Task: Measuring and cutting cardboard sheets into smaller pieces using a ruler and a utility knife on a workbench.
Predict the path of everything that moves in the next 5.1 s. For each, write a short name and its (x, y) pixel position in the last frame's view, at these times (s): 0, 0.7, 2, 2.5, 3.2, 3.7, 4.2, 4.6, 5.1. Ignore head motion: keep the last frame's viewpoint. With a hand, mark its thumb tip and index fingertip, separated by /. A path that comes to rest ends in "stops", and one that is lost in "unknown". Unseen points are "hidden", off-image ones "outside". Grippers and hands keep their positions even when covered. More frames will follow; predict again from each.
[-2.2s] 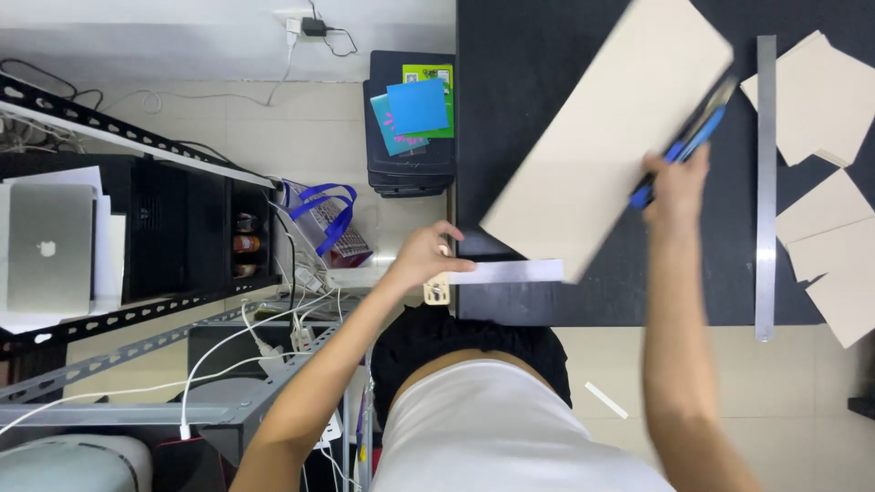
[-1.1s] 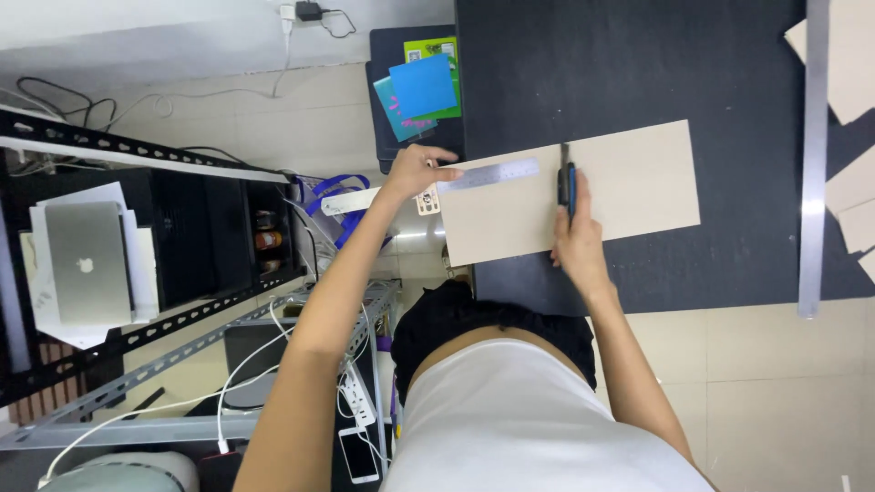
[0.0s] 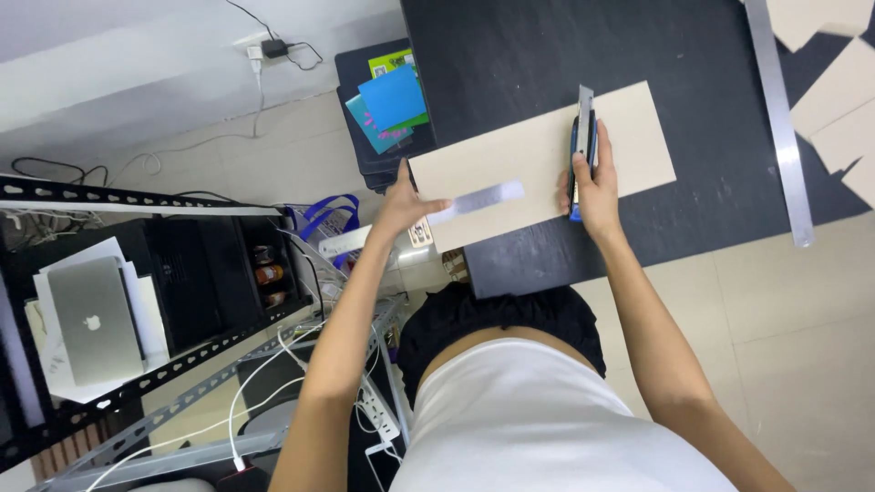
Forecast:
blue and black utility knife: (582, 150) (543, 229) (759, 193) (724, 178) (685, 152) stops
plain steel ruler: (777, 102) (777, 102) (666, 89) (665, 102) (646, 108) (649, 106) (647, 107) (644, 111) (639, 115)
ruler with wooden stop: (424, 219) (425, 228) (488, 154) (466, 44) (466, 52) stops
beige cardboard sheet: (543, 167) (543, 162) (616, 106) stops
left hand: (452, 204)/(406, 159) (456, 217)/(423, 189) (513, 111)/(476, 89) (548, 38)/(542, 1) (626, 151)/(614, 61) (635, 149)/(620, 56) stops
right hand: (578, 158)/(597, 124) (550, 260)/(542, 220) (692, 212)/(721, 207) (709, 200)/(729, 180) (689, 184)/(690, 145) (694, 185)/(686, 146) (691, 192)/(684, 147) stops

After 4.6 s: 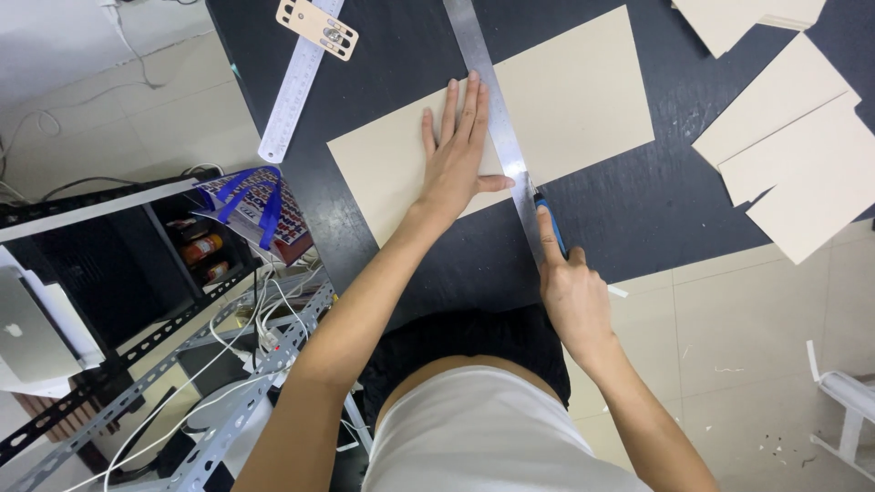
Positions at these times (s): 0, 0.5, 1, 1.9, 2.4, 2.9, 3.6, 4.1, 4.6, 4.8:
blue and black utility knife: (548, 219) (545, 220) (542, 192) (552, 195) (502, 135) (554, 267) (480, 245) (484, 236) stops
plain steel ruler: (510, 159) (509, 159) (507, 161) (515, 166) (515, 166) (515, 166) (444, 202) (454, 191) (462, 179) (460, 179)
left hand: (511, 190)/(483, 88) (510, 190)/(481, 90) (508, 188)/(477, 87) (510, 190)/(481, 90) (505, 191)/(479, 90) (502, 193)/(473, 95) (443, 229)/(396, 146) (452, 219)/(413, 129) (465, 209)/(423, 115) (463, 210)/(427, 113)
right hand: (551, 258)/(544, 212) (548, 260)/(541, 215) (556, 226)/(545, 172) (563, 221)/(552, 171) (517, 168)/(502, 115) (561, 289)/(554, 236) (487, 278)/(483, 240) (494, 277)/(483, 236) (499, 277)/(491, 230) (496, 281)/(484, 232)

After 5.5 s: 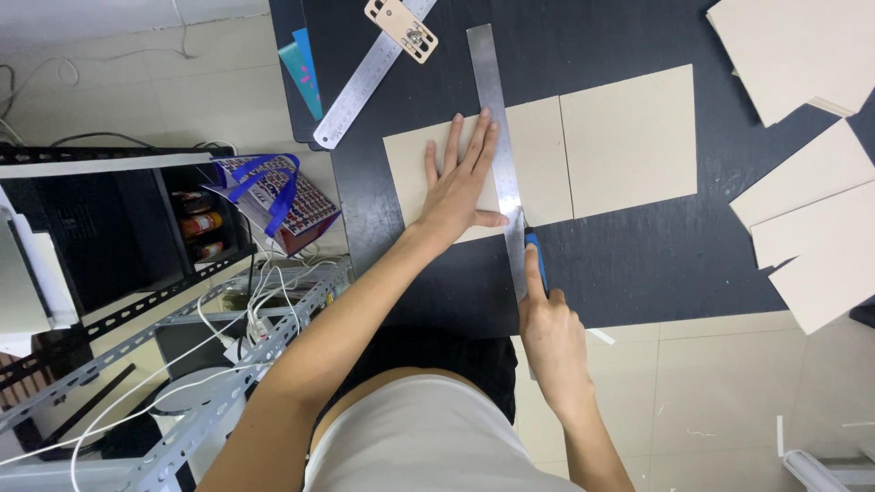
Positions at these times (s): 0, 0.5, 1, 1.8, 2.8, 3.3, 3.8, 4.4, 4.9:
blue and black utility knife: (533, 253) (532, 247) (512, 136) (511, 137) (584, 176) (816, 258) (667, 301) (723, 132) outside
beige cardboard sheet: (480, 176) (480, 176) (480, 176) (480, 176) (449, 182) (429, 182) (627, 146) (635, 142) (781, 6)
square cardboard piece: (630, 144) (630, 144) (630, 144) (630, 144) (630, 144) (630, 144) (630, 144) (642, 129) outside
narrow cardboard offcut: hidden hidden hidden hidden (542, 163) (752, 204) (765, 219) stops
left hand: (505, 227)/(496, 126) (503, 225)/(495, 125) (499, 222)/(494, 125) (499, 224)/(491, 128) (480, 216)/(418, 148) (409, 175)/(382, 153) (596, 153)/(556, 127) (617, 143)/(567, 107) outside
right hand: (534, 299)/(531, 250) (540, 294)/(532, 247) (521, 184)/(517, 137) (523, 181)/(520, 132) (537, 220)/(580, 210) (738, 253)/(762, 263) (626, 316)/(645, 320) (683, 182)/(700, 171) (833, 103)/(866, 91)

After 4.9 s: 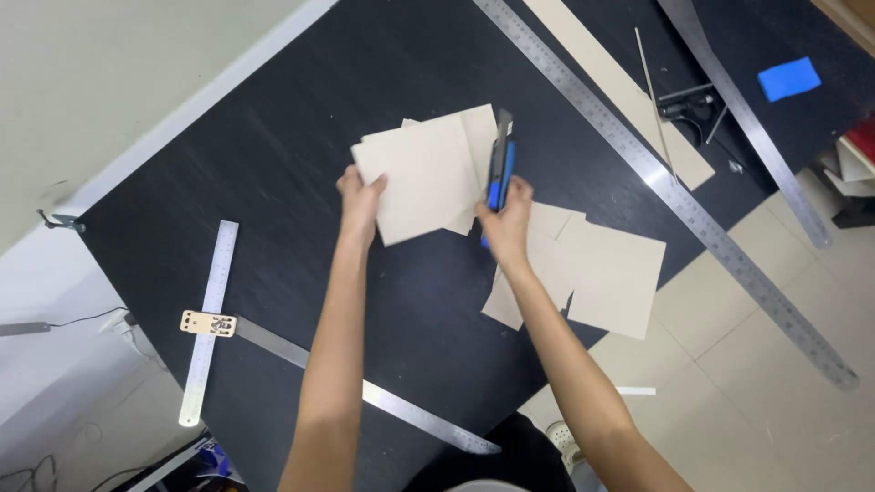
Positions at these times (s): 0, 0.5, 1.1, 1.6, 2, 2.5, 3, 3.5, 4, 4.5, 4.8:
blue and black utility knife: (499, 171) (486, 148) (557, 184) (576, 187) stops
stack of cardboard squares: (458, 164) (422, 193) (373, 304) (454, 281) (466, 271) (457, 265) (460, 332) (463, 373) (461, 398) stops
left hand: (387, 182)/(364, 171) (417, 197)/(397, 198) (373, 333)/(341, 315) (452, 316)/(406, 307) (465, 314)/(420, 304) (457, 305)/(419, 298) (446, 355)/(419, 316) (443, 386)/(398, 374) (440, 393)/(403, 386) (438, 397)/(393, 387) (438, 399)/(392, 389)
right hand: (484, 207)/(499, 188) (473, 185)/(482, 167) (559, 223)/(570, 195) (486, 261)/(470, 229) (487, 266)/(461, 239) (482, 259)/(464, 235) (504, 354)/(505, 339) (509, 375)/(503, 360) (496, 395)/(477, 381) (495, 386)/(472, 373) (488, 390)/(475, 383)

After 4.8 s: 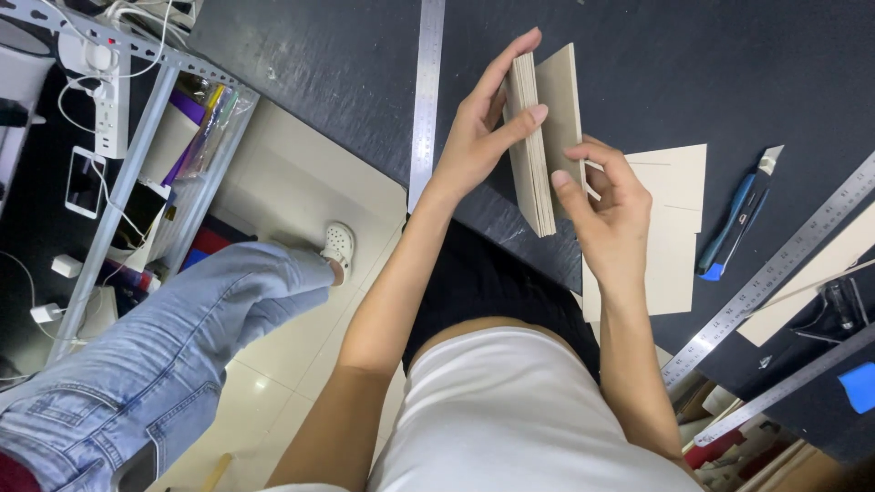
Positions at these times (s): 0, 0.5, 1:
right hand: (563, 174)/(568, 155) (550, 178)/(566, 154) (543, 176)/(543, 158)

